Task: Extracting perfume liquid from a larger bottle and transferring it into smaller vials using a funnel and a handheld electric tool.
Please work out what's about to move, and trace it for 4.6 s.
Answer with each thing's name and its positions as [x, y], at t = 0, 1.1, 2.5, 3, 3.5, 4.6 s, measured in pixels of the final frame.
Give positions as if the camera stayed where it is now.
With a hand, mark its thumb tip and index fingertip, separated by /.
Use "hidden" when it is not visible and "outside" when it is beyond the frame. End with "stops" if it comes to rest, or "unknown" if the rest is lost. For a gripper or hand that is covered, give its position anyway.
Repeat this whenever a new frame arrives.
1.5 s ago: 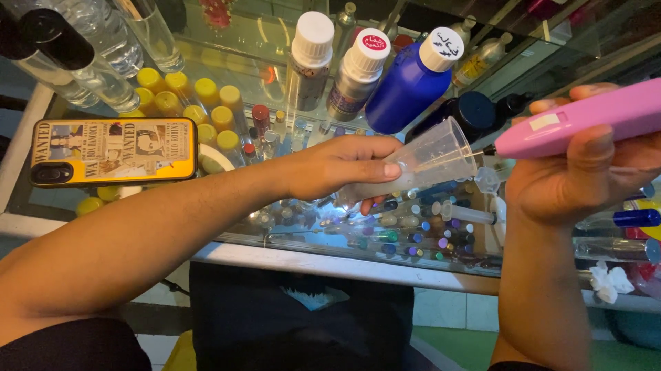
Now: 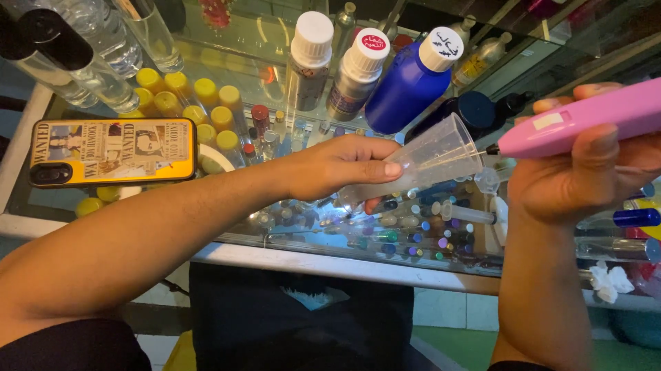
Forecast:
pink handheld electric mixer: [587, 121] [556, 122] [564, 121] [584, 119] [589, 117] [560, 121]
left hand: [398, 171]/[397, 190] [397, 171]/[411, 184] [392, 145]/[415, 175] [392, 148]/[410, 180] [393, 148]/[388, 194] [390, 145]/[408, 184]
right hand: [597, 138]/[654, 101] [548, 127]/[635, 89] [557, 131]/[647, 92] [593, 134]/[643, 100] [601, 130]/[643, 97] [552, 131]/[644, 91]

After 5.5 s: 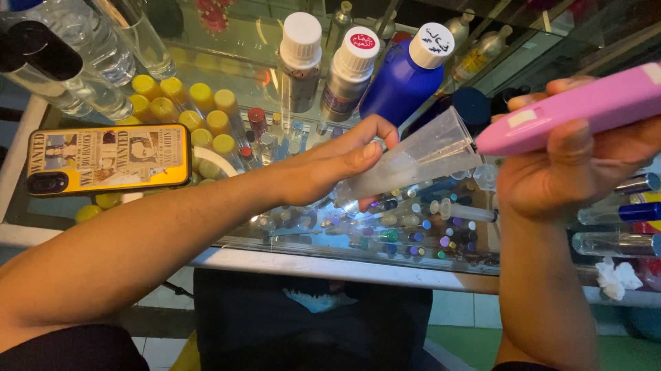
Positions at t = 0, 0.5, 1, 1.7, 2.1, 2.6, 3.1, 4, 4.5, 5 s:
pink handheld electric mixer: [573, 110] [561, 114] [595, 111] [557, 115] [555, 116] [585, 112] [553, 116] [585, 115] [555, 120] [560, 120]
left hand: [378, 148]/[389, 160] [382, 150]/[375, 166] [383, 152]/[376, 172] [374, 149]/[391, 177] [378, 146]/[391, 185] [384, 166]/[387, 194] [386, 172]/[396, 193] [386, 170]/[396, 190] stops
right hand: [575, 126]/[644, 85] [558, 125]/[651, 74] [626, 121]/[636, 94] [563, 131]/[643, 88] [579, 132]/[638, 91] [597, 125]/[640, 89] [550, 129]/[632, 79] [608, 129]/[649, 89] [549, 132]/[635, 85] [558, 130]/[649, 87]

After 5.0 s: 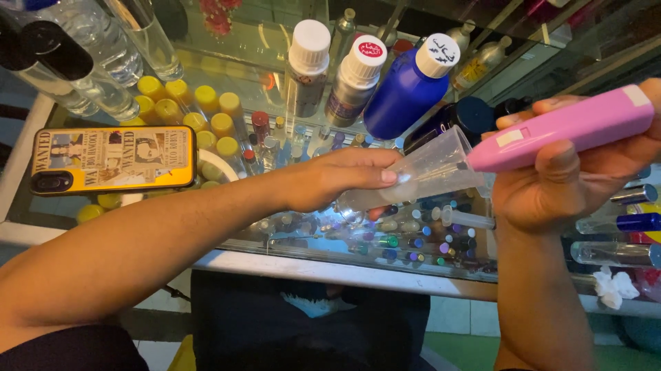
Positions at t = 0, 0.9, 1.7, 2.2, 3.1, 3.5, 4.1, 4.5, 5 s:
pink handheld electric mixer: [563, 130] [564, 127] [578, 125] [576, 126] [591, 129] [600, 128] [573, 129] [564, 132] [564, 131]
left hand: [393, 180]/[406, 194] [395, 179]/[401, 198] [394, 180]/[403, 197] [392, 179]/[406, 196] [392, 181]/[409, 195] [394, 180]/[403, 198] [393, 180]/[407, 197] [390, 160]/[405, 196] [390, 168]/[419, 188]
right hand: [561, 140]/[650, 99] [566, 140]/[650, 96] [583, 141]/[658, 105] [588, 142]/[649, 103] [618, 144]/[644, 113] [635, 140]/[636, 108] [578, 140]/[644, 100] [562, 143]/[642, 105] [563, 142]/[638, 106]

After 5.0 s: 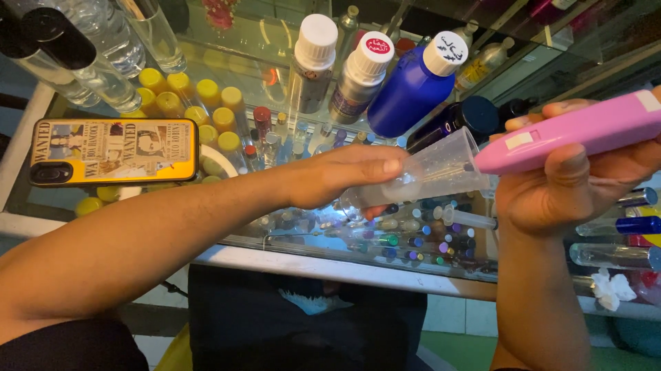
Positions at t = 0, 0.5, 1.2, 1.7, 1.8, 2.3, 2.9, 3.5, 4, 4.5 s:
pink handheld electric mixer: [569, 133] [575, 134] [570, 135] [581, 133] [575, 133] [580, 135] [584, 133] [565, 134] [564, 133] [558, 134]
left hand: [397, 166]/[424, 187] [399, 199]/[415, 194] [400, 203]/[413, 195] [400, 199]/[414, 196] [401, 200]/[413, 197] [401, 197]/[413, 195] [398, 161]/[414, 190] [400, 161]/[418, 189] [400, 162]/[421, 188] [401, 163]/[423, 187]
right hand: [567, 144]/[645, 109] [577, 145]/[654, 106] [569, 147]/[644, 106] [591, 149]/[647, 110] [579, 143]/[634, 105] [594, 154]/[644, 117] [598, 147]/[635, 110] [562, 143]/[636, 102] [560, 145]/[636, 106] [554, 146]/[635, 102]

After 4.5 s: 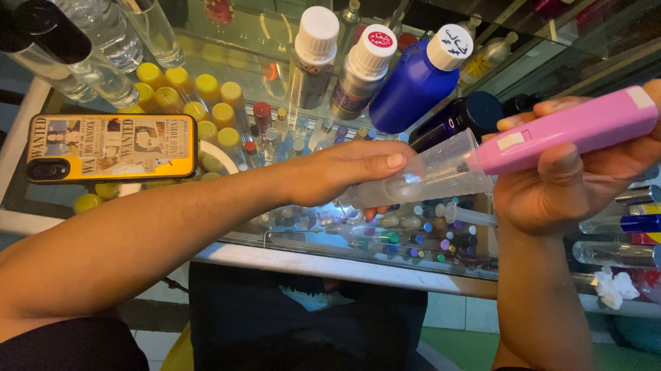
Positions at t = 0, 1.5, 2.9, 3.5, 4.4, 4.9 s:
clear plastic measuring cup: [427, 175] [433, 181] [412, 171] [403, 165] [386, 154] [393, 152]
pink handheld electric mixer: [566, 131] [609, 118] outside outside [422, 227] [437, 231]
left hand: [404, 160]/[426, 184] [402, 200]/[421, 194] [383, 201]/[394, 181] [375, 197]/[399, 175] [379, 182]/[405, 138] [400, 182]/[419, 107]
right hand: [561, 142]/[647, 97] [611, 129]/outside outside [640, 173]/outside [401, 236]/[385, 215] [397, 227]/[400, 205]

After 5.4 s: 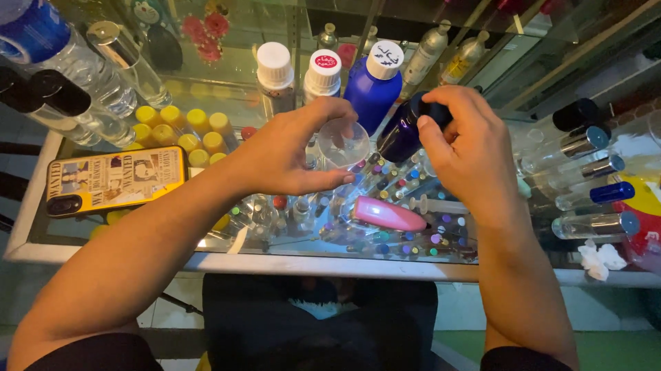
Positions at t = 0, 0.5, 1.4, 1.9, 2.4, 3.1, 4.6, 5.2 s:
clear plastic measuring cup: [340, 153] [340, 154] [340, 152] [340, 152] [341, 152] [340, 152] [324, 144] [321, 150]
dark blue jar with black lid: [410, 128] [411, 127] [410, 125] [411, 108] [411, 106] stops
left hand: [349, 178]/[354, 123] [349, 180]/[355, 122] [350, 180]/[355, 122] [349, 179]/[354, 121] [350, 179]/[355, 120] [348, 175]/[356, 121] [328, 169]/[351, 116] [339, 168]/[348, 120]
right hand: [428, 123]/[426, 104] [421, 127]/[434, 110] [406, 147]/[434, 111] [414, 125]/[431, 85] [415, 124]/[432, 80] [416, 123]/[431, 83] [443, 128]/[438, 121] [444, 126]/[442, 123]

